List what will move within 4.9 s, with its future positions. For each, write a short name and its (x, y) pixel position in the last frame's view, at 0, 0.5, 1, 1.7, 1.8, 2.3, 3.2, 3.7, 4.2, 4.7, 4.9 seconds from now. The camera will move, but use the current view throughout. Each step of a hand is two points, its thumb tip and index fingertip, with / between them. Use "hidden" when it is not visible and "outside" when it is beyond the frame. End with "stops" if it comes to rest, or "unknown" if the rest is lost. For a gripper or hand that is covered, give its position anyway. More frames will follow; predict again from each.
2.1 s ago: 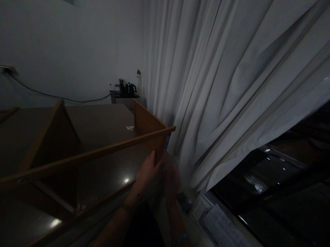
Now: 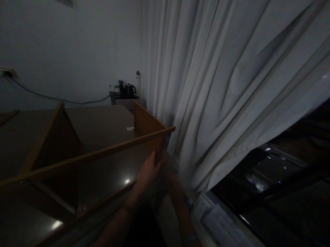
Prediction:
wooden shelf unit: (87, 156) (87, 157) (87, 157) (87, 157) (87, 156) (87, 157) (86, 157) (96, 154) (108, 149) (119, 147) (120, 146)
left hand: (162, 159)/(155, 152) (162, 159)/(155, 152) (162, 159)/(155, 152) (162, 160)/(155, 153) (162, 160)/(156, 153) (162, 160)/(156, 152) (154, 164)/(154, 154) (150, 124)/(156, 121) (160, 115)/(160, 125) stops
right hand: (166, 180)/(163, 175) (170, 170)/(168, 169) (167, 176)/(165, 176) (167, 172)/(164, 169) (166, 173)/(163, 171) (165, 177)/(161, 172) (167, 181)/(160, 170) (167, 177)/(162, 171) (166, 177)/(161, 175) stops

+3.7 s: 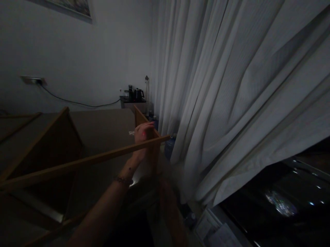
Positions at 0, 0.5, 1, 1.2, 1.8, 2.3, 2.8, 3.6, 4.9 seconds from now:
wooden shelf unit: (84, 161) (94, 157) (105, 156) (106, 155) (101, 156) (86, 162) (83, 163) (80, 165) (79, 166)
left hand: (144, 132)/(152, 128) (154, 122)/(157, 132) (154, 121)/(154, 134) (155, 121)/(155, 134) (155, 145)/(158, 130) (162, 163)/(159, 129) (163, 155)/(162, 130) (164, 146)/(163, 135) (165, 147)/(164, 135)
right hand: (162, 189)/(158, 181) (161, 189)/(156, 186) (161, 186)/(158, 186) (161, 186)/(157, 186) (160, 187)/(157, 184) (158, 191)/(157, 183) (161, 189)/(157, 181) (163, 184)/(163, 189) (159, 190)/(158, 186)

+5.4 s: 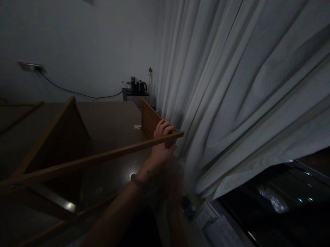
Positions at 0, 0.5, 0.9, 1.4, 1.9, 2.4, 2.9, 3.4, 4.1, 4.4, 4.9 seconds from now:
right hand: (172, 178)/(169, 174) (171, 181)/(167, 184) (173, 178)/(163, 186) (172, 180)/(166, 186) (172, 179)/(165, 185) (171, 181)/(166, 186) (170, 182)/(164, 183) (170, 180)/(167, 182) stops

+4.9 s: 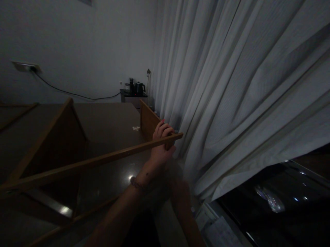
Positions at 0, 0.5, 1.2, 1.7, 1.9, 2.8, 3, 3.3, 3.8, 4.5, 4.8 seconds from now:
right hand: (172, 184)/(167, 181) (171, 183)/(166, 184) (170, 179)/(162, 186) (170, 180)/(167, 178) (169, 181)/(165, 181) (168, 188)/(163, 181) (168, 188)/(164, 185) (169, 185)/(165, 186) (174, 179)/(169, 184) (177, 181)/(173, 182) (170, 183)/(169, 188)

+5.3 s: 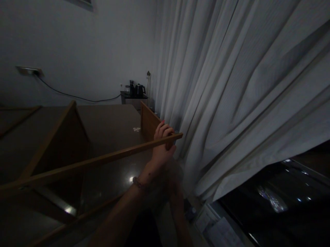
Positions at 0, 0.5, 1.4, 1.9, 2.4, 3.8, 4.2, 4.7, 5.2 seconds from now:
right hand: (170, 182)/(168, 181) (169, 188)/(167, 184) (167, 187)/(165, 183) (175, 178)/(175, 171) (172, 182)/(171, 184) (168, 185)/(166, 183) (174, 180)/(168, 185) (172, 181)/(170, 183) (172, 181)/(167, 190)

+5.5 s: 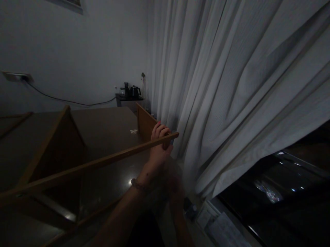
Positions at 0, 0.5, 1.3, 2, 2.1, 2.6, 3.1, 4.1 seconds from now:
right hand: (169, 180)/(169, 179) (169, 188)/(166, 182) (171, 180)/(170, 179) (170, 180)/(164, 186) (170, 179)/(163, 186) (166, 183)/(167, 180) (168, 177)/(166, 182) (169, 181)/(166, 178)

